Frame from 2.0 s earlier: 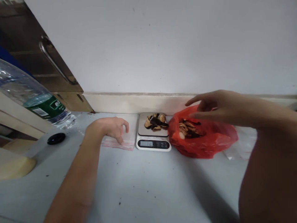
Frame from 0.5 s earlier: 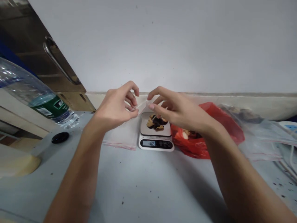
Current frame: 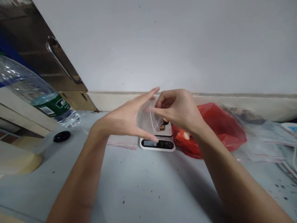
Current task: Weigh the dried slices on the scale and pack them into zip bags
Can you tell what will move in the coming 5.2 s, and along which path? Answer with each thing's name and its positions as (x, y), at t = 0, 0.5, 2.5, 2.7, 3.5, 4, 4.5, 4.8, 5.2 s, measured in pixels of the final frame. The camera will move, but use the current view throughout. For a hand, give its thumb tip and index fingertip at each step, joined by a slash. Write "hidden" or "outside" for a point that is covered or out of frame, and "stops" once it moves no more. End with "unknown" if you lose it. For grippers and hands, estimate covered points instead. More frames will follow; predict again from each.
clear zip bag: (146, 118) (132, 122) (129, 124) (129, 124) (128, 124) (154, 123) (162, 121) (162, 123) (163, 124)
bunch of dried slices: (163, 124) (156, 120) (154, 121) (156, 119) (117, 132) (149, 138) (161, 132) (164, 133) (160, 135)
left hand: (158, 136)/(158, 94) (144, 135)/(144, 110) (147, 129)/(142, 112) (148, 130)/(144, 116) (143, 131)/(144, 114) (149, 107)/(149, 98) (153, 105)/(148, 111) (161, 107)/(158, 114) (158, 104)/(149, 113)
right hand: (144, 108)/(161, 111) (161, 131)/(155, 124) (158, 126)/(147, 124) (163, 126)/(151, 123) (154, 117)/(146, 116) (156, 106)/(161, 111) (161, 104)/(163, 104) (160, 108)/(165, 114) (165, 108)/(173, 113)

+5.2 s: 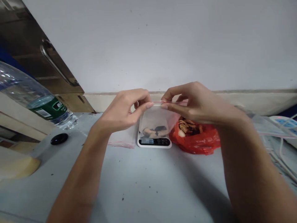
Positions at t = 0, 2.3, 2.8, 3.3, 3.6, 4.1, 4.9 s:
clear zip bag: (157, 121) (252, 120) stops
bunch of dried slices: hidden hidden hidden hidden (194, 120) (194, 120) (157, 121)
left hand: (152, 102)/(144, 111) (183, 139)/(186, 123) (181, 141)/(177, 131) (184, 142)/(177, 133) (183, 137)/(179, 130) (173, 130)/(168, 119) (143, 134)/(139, 121)
right hand: (158, 106)/(166, 111) (181, 130)/(178, 120) (180, 133)/(174, 121) unknown

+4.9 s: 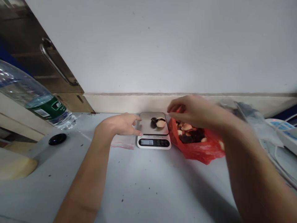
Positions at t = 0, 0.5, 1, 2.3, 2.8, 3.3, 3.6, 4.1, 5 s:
left hand: (143, 135)/(140, 122) (168, 140)/(164, 139) (173, 138)/(166, 139) (148, 134)/(150, 130) (140, 128)/(137, 130) (139, 129)/(135, 131) (132, 136)/(129, 132) (120, 142)/(126, 137) (120, 133)/(127, 131)
right hand: (174, 119)/(168, 118) (217, 136)/(221, 139) (232, 140)/(230, 143) (190, 121)/(187, 123) (189, 128)/(189, 129) (159, 121)/(162, 127) (153, 121)/(153, 125) (167, 117)/(163, 118) (162, 124)/(159, 129)

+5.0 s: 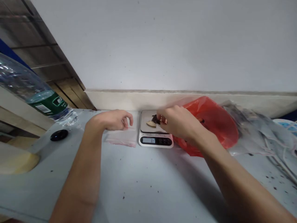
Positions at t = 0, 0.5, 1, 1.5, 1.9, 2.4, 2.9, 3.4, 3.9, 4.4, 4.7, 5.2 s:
clear zip bag: (122, 131) (124, 127) (131, 116) (145, 116) (148, 115) (133, 120) (127, 124) (128, 124) (129, 125) (129, 126) (131, 126) (137, 121)
bunch of dried slices: (154, 121) (154, 121) (154, 121) (154, 121) (154, 121) (154, 121) (154, 121) (155, 119) (154, 120) (153, 119) (156, 119) (152, 113)
left hand: (121, 131)/(128, 129) (125, 122)/(132, 115) (139, 108)/(131, 100) (153, 138)/(154, 89) (153, 130)/(155, 97) (146, 129)/(140, 105) (139, 132)/(134, 111) (138, 133)/(133, 112) (141, 133)/(136, 113) (142, 134)/(138, 116) (143, 134)/(140, 115) (154, 130)/(148, 112)
right hand: (164, 122)/(161, 128) (156, 118)/(150, 118) (142, 119)/(139, 122) (150, 114)/(149, 113) (157, 116)/(157, 115) (158, 110)/(162, 112) (162, 104)/(156, 102) (148, 124)/(151, 114) (150, 126)/(152, 117) (149, 121)/(156, 128) (156, 124)/(153, 123) (150, 117)/(147, 110)

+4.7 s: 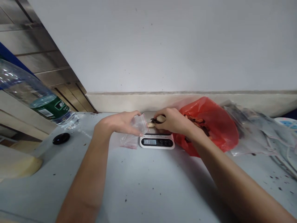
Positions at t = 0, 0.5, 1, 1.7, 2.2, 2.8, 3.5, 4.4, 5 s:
clear zip bag: (132, 128) (138, 123) (129, 123) (140, 125) (162, 122) (168, 110) (171, 119) (168, 120) (165, 120)
bunch of dried slices: (157, 120) (153, 114) (122, 132) (136, 135) (160, 137) (164, 124) (169, 131) (166, 129) (159, 130)
left hand: (145, 136)/(141, 117) (155, 131)/(149, 114) (145, 123)/(137, 109) (156, 127)/(151, 112) (167, 112)/(164, 96) (159, 113)/(150, 112) (162, 95)/(153, 101) (165, 101)/(160, 111) (155, 100)/(147, 111)
right hand: (157, 126)/(154, 125) (151, 118)/(148, 112) (150, 125)/(145, 117) (151, 112)/(148, 105) (160, 111)/(174, 108) (168, 98)/(189, 99) (171, 107)/(186, 107) (160, 108)/(171, 112) (171, 108)/(180, 112)

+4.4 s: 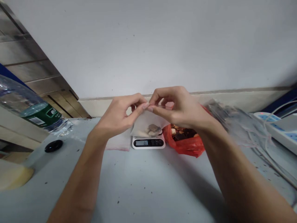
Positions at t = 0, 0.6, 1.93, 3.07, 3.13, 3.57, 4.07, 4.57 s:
clear zip bag: (149, 121) (148, 121) (188, 108) (241, 115) stops
bunch of dried slices: (151, 130) (146, 131) hidden (237, 108) stops
small handful of dried slices: hidden hidden hidden hidden hidden (179, 128) (181, 125) (188, 118)
left hand: (148, 104)/(145, 114) (139, 103)/(134, 114) (186, 94)/(182, 102) (174, 122)/(173, 125) (174, 122)/(173, 125) (170, 121)/(168, 128) (169, 122)/(166, 130) (164, 119)/(162, 126)
right hand: (144, 110)/(154, 114) (153, 110)/(164, 114) (171, 113)/(165, 116) (175, 135)/(169, 126) (174, 134)/(169, 128) (178, 132)/(173, 129) (180, 129)/(176, 133) (189, 121)/(184, 128)

